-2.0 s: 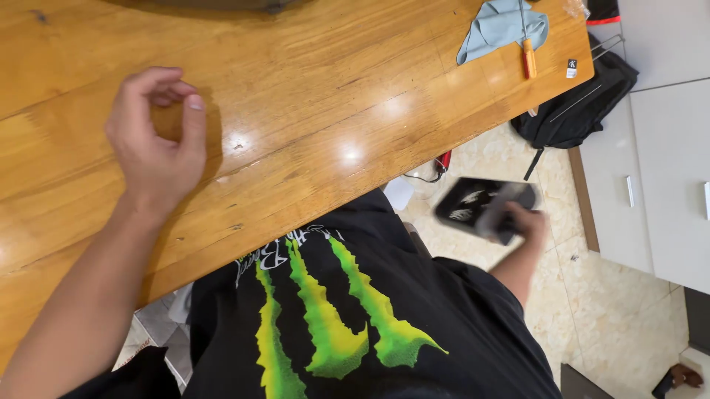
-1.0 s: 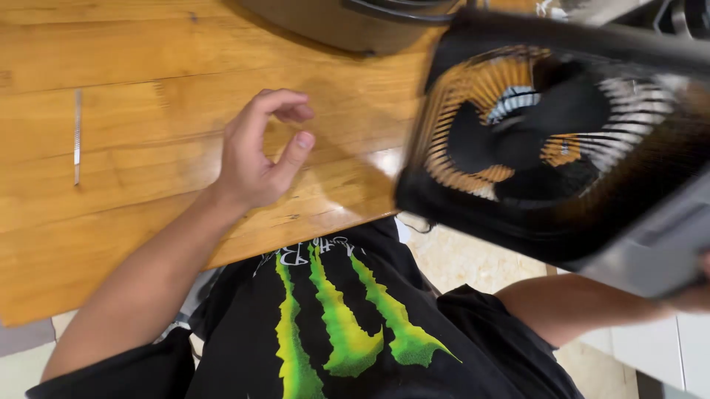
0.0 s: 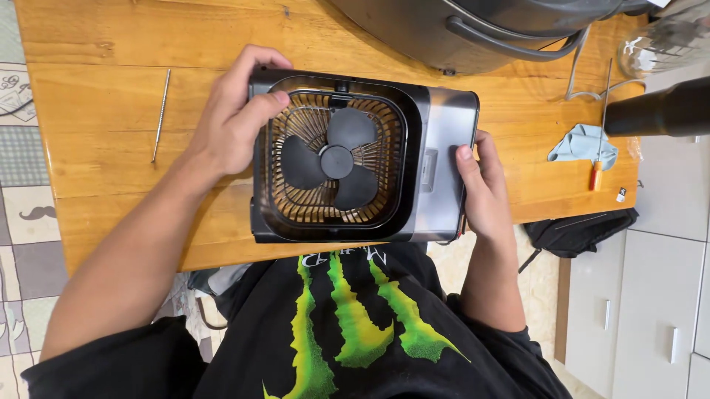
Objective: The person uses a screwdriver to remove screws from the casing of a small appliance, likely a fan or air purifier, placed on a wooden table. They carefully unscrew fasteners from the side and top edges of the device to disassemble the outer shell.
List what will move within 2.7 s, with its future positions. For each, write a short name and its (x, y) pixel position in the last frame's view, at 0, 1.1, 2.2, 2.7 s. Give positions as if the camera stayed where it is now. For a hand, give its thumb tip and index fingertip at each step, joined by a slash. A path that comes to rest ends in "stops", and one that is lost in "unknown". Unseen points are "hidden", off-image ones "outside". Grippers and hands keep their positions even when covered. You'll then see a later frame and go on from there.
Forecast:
small black fan with translucent tank: (361, 158) (355, 165) (360, 179) (336, 195)
black oblong tank lid: (473, 150) (464, 162) (525, 122) (525, 122)
black-handled screwdriver: hidden (491, 161) (584, 120) (366, 156)
left hand: (281, 96)/(287, 74) (282, 101)/(288, 80) (296, 115)/(293, 106) (257, 79)/(302, 108)
right hand: (463, 148)/(456, 149) (471, 136)/(473, 170) (557, 112)/(556, 115) (323, 165)/(347, 147)

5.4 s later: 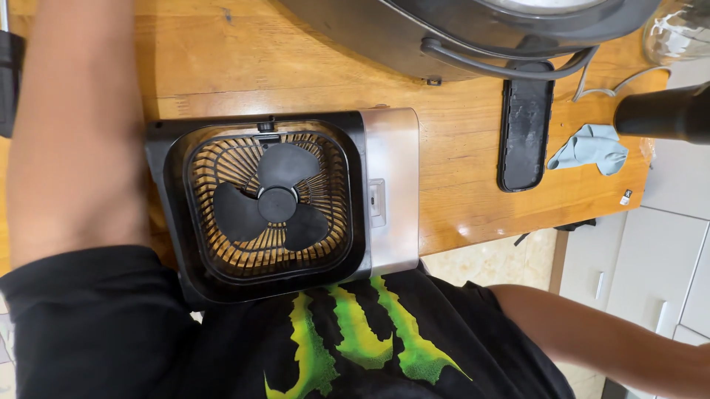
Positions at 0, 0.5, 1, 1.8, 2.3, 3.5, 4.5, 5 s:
black-handled screwdriver: hidden (6, 70) outside stops
long screwdriver with yellow and red handle: hidden hidden (575, 110) (498, 85) (485, 92) (432, 87) (439, 77) (439, 74)

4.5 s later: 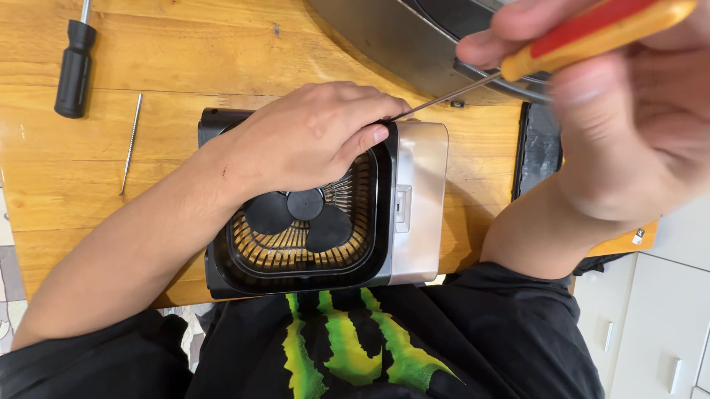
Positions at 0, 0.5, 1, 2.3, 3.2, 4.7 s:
long screwdriver with yellow and red handle: (506, 72) (498, 74) (499, 75) (506, 64) (513, 49) (506, 63)
left hand: (384, 131)/(405, 113) (381, 131)/(407, 114) (381, 134)/(400, 117) (381, 135)/(397, 116) (393, 144)/(406, 131) (390, 148)/(402, 134)
right hand: (501, 67)/(562, 48) (431, 89)/(492, 83) (431, 77)/(460, 86) (420, 86)/(430, 98) (414, 77)/(468, 47) (422, 91)/(428, 91)

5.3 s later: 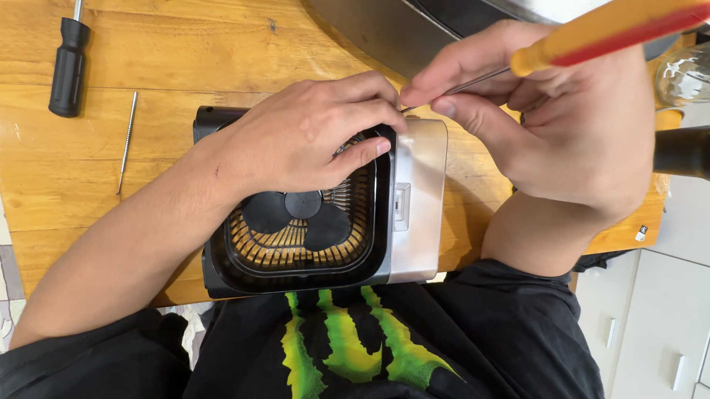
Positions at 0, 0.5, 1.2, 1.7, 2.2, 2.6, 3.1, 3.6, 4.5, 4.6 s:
black oblong tank lid: (541, 153) (541, 153) (541, 153) (541, 153) (541, 153) (541, 153) (519, 154) (488, 152) (511, 129) (512, 143)
long screwdriver with yellow and red handle: (516, 65) (536, 48) (671, 64) (665, 135) (698, 160) (691, 209) (606, 140) (547, 157) (490, 143) (508, 146)
tiny metal screw: hidden hidden (398, 118) (556, 138) (547, 152) hidden hidden hidden hidden hidden
left hand: (387, 146)/(402, 129) (383, 143)/(392, 134) (368, 140)/(372, 116) (366, 142)/(370, 115) (366, 140)/(369, 113) (366, 138)/(369, 112) stops
right hand: (426, 94)/(426, 87) (429, 80)/(437, 84) (530, 81)/(531, 80) (686, 119)/(683, 119) (658, 142)/(665, 149) (680, 165)/(661, 156) (587, 157)/(564, 172) (551, 163)/(540, 198) (459, 162)/(503, 184) (500, 162)/(519, 186)

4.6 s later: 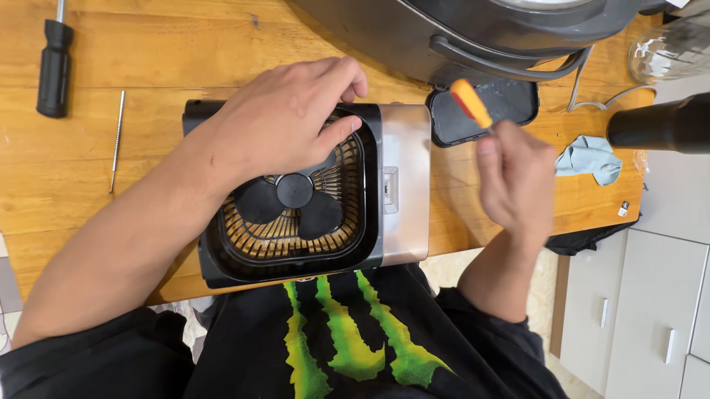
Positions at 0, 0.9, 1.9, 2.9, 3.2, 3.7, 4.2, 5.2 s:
small black fan with translucent tank: (311, 191) (318, 203) (337, 197) (328, 207) (327, 207) (343, 215) stops
long screwdriver with yellow and red handle: (488, 127) (416, 45) (426, 57) (364, 65) (336, 54) (268, 63) (261, 71) (320, 55)
left hand: (354, 123)/(353, 97) (273, 141)/(289, 118) (230, 71)/(266, 98) (251, 83)/(264, 101) (256, 93)/(259, 104) (272, 100)/(278, 119) (273, 101)/(277, 118) (287, 109)/(278, 116)
right hand: (481, 143)/(501, 166) (359, 52)/(402, 39) (361, 53)/(387, 61) (294, 64)/(332, 59) (278, 63)/(297, 58) (269, 87)/outside (237, 21)/(309, 10) (262, 103)/(299, 99)

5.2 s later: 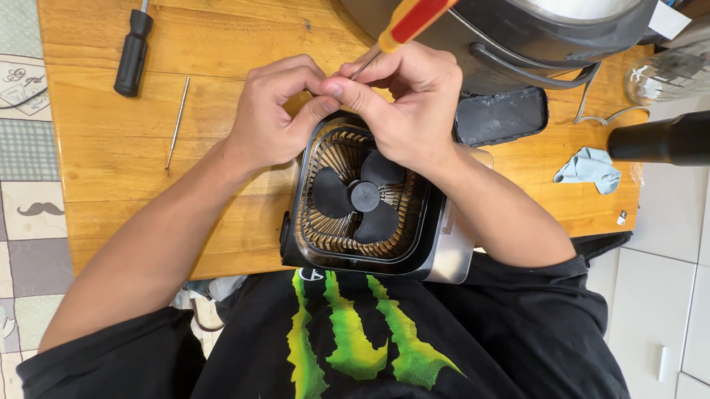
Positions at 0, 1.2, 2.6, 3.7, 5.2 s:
long screwdriver with yellow and red handle: (383, 47) (371, 32) (358, 43) (359, 46) (397, 25)
left hand: (341, 96)/(328, 104) (345, 94)/(322, 97) (343, 96)/(316, 102) (346, 95)/(313, 100) (347, 137)/(339, 94)
right hand: (327, 86)/(359, 85) (327, 84)/(351, 72) (316, 95)/(337, 87) (329, 88)/(311, 69) (375, 56)/(367, 33)

